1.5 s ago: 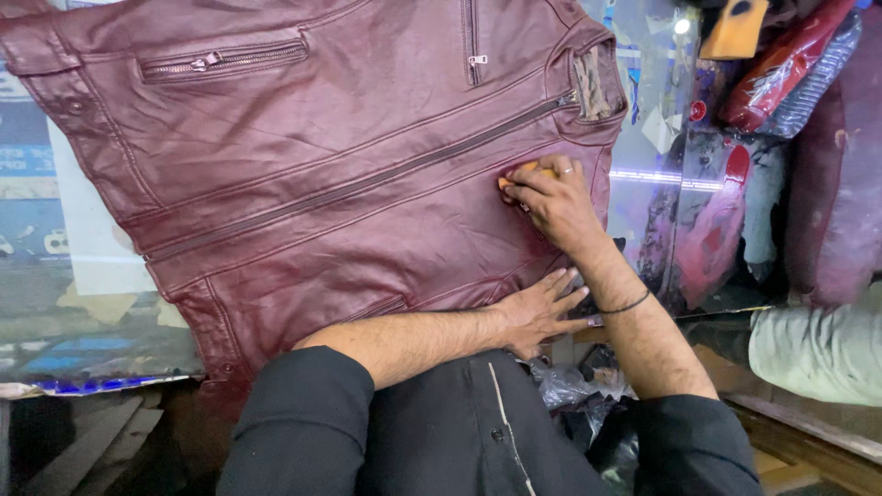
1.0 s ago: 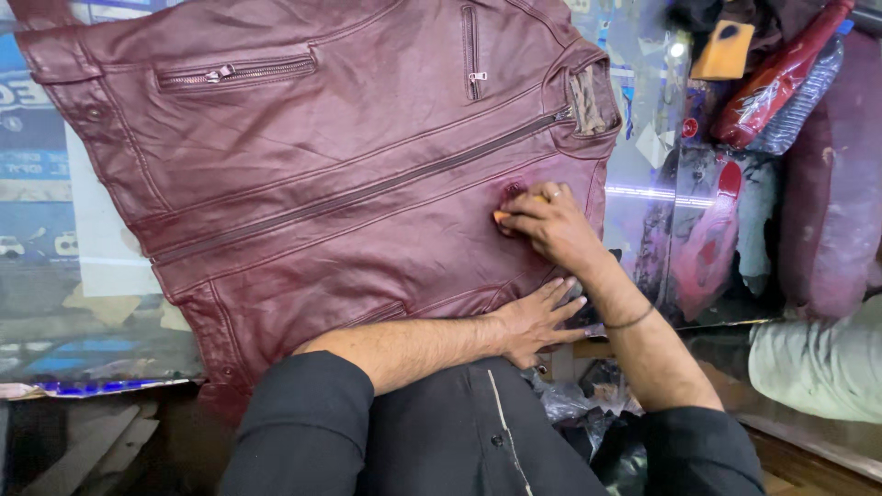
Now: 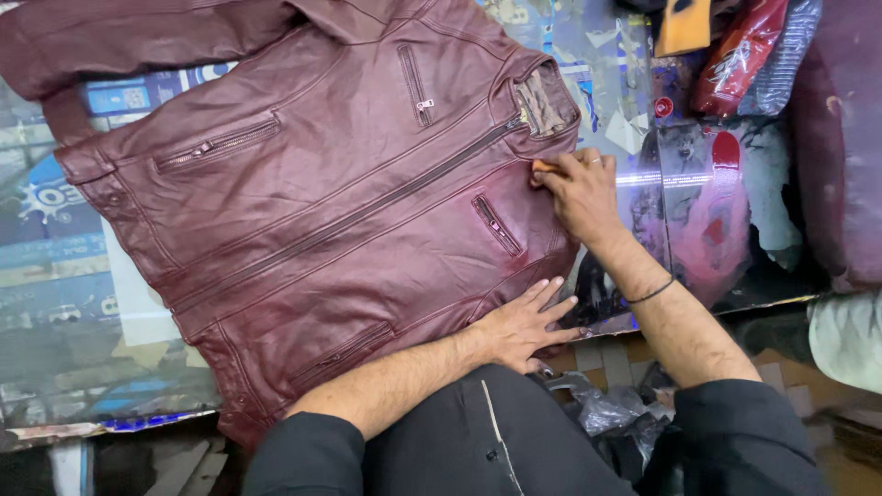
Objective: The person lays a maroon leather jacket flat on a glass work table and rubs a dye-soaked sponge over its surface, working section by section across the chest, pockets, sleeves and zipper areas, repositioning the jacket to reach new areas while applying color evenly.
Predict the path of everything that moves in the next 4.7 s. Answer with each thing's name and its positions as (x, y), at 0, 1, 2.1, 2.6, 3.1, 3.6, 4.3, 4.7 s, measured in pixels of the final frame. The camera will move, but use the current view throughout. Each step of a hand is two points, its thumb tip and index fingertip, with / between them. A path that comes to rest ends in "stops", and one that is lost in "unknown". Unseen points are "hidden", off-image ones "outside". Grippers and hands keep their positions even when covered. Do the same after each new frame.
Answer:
orange dye-stained sponge: (543, 171) (493, 182) (685, 251) (753, 163) (713, 244) (694, 274) (543, 257) (521, 269)
left hand: (539, 369)/(582, 331) (538, 355)/(562, 321) (464, 207)/(479, 174) (469, 148)/(467, 102) (479, 132)/(477, 77) (474, 117)/(476, 72) (476, 369)/(502, 357) (460, 384)/(492, 341)
right hand: (540, 194)/(522, 186) (484, 202)/(481, 192) (678, 259)/(690, 244) (734, 178)/(741, 168) (709, 252)/(709, 241) (700, 279)/(700, 269) (558, 272)/(566, 246) (532, 281)/(544, 260)

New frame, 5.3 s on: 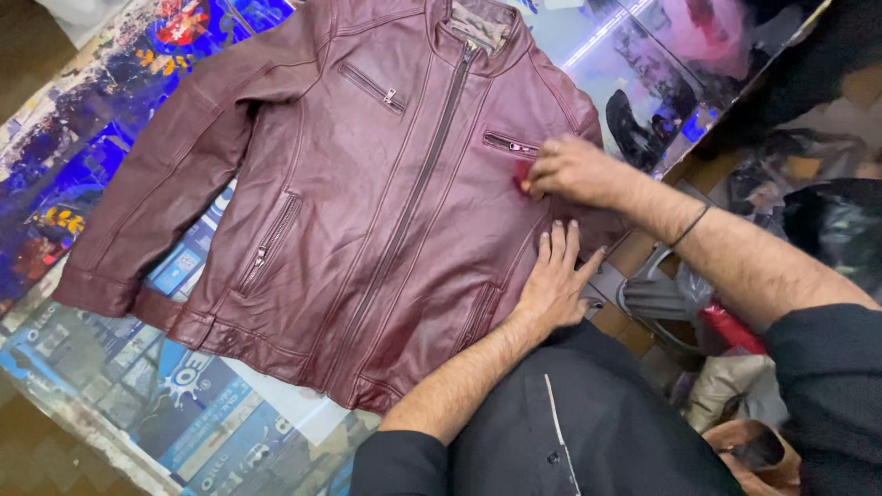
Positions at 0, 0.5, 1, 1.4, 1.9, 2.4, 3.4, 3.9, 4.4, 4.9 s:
orange dye-stained sponge: (528, 178) (543, 195) (537, 214) (532, 219) (523, 241) (528, 209) (496, 243) (486, 197) (485, 199) (496, 198)
left hand: (586, 304)/(601, 246) (590, 310)/(608, 252) (594, 325)/(611, 273) (593, 328)/(609, 277) (596, 344)/(609, 315) (480, 317)/(456, 265) (461, 316)/(446, 272) (448, 303)/(440, 265) stops
right hand: (545, 193)/(528, 190) (565, 206)/(543, 199) (552, 219)/(540, 214) (535, 248)/(523, 239) (537, 247)/(523, 246) (515, 240)/(510, 233) (514, 234)/(497, 233) (519, 190)/(503, 197) (513, 196)/(496, 194) (508, 194)/(499, 193)

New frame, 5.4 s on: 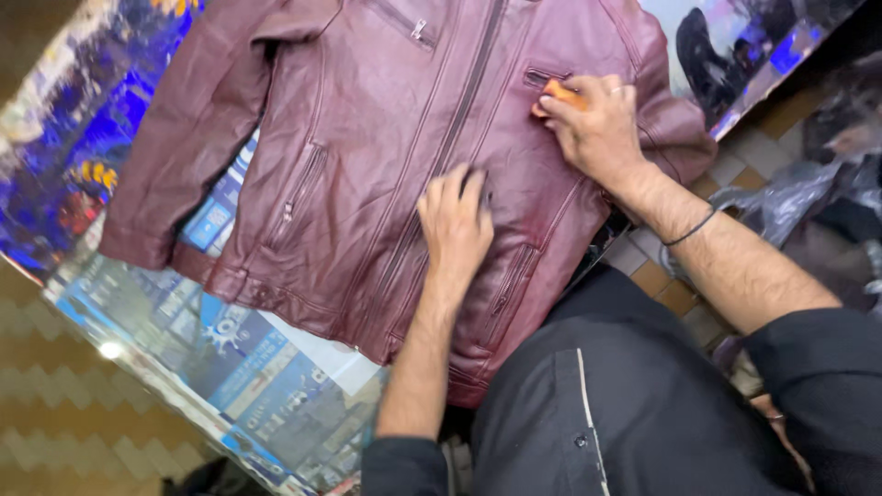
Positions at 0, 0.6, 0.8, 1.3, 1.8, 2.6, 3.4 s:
orange dye-stained sponge: (557, 99) (544, 91) (572, 78) (516, 89) (510, 89) (504, 106) (530, 37)
left hand: (482, 207)/(479, 174) (457, 107)/(439, 89) (449, 95)/(446, 83) (453, 91)/(443, 78) (454, 84)/(445, 77) (458, 82)/(447, 77) (447, 89)/(436, 84)
right hand: (559, 114)/(553, 102) (556, 98)/(545, 91) (563, 101)/(555, 89) (525, 95)/(515, 92) (521, 111)/(504, 100) (519, 100)/(504, 94) (532, 65)/(521, 54)

